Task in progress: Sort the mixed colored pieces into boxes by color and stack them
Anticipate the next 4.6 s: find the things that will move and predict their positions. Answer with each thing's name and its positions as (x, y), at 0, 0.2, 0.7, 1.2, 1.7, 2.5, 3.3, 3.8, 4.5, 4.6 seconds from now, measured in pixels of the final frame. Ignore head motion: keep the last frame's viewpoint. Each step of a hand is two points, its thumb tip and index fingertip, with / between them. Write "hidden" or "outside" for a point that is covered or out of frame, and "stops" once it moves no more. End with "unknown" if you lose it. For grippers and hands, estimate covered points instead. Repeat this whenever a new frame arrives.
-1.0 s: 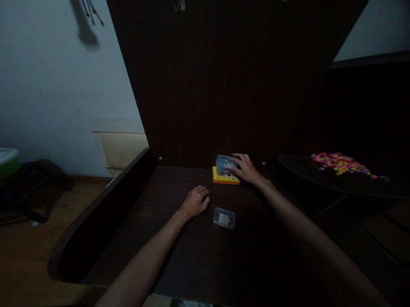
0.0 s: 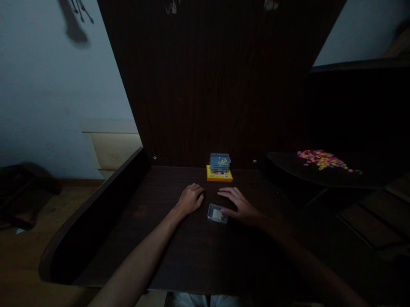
small clear plastic box with white label: (217, 214) (217, 213) (217, 209) (224, 177) (221, 156) stops
left hand: (202, 194)/(205, 193) (202, 195)/(206, 194) (203, 195)/(206, 192) (203, 196)/(207, 191) (204, 196)/(207, 191) (204, 196)/(207, 191) (204, 196)/(207, 191) (204, 196)/(207, 191) (205, 206)/(206, 194) (205, 207)/(207, 194)
right hand: (222, 208)/(217, 193) (221, 226)/(217, 204) (221, 217)/(217, 205) (229, 181)/(227, 176) (224, 158)/(223, 155) (225, 156)/(224, 153) (225, 157)/(225, 154) (226, 157)/(227, 151) (222, 208)/(217, 197) (221, 208)/(216, 197)

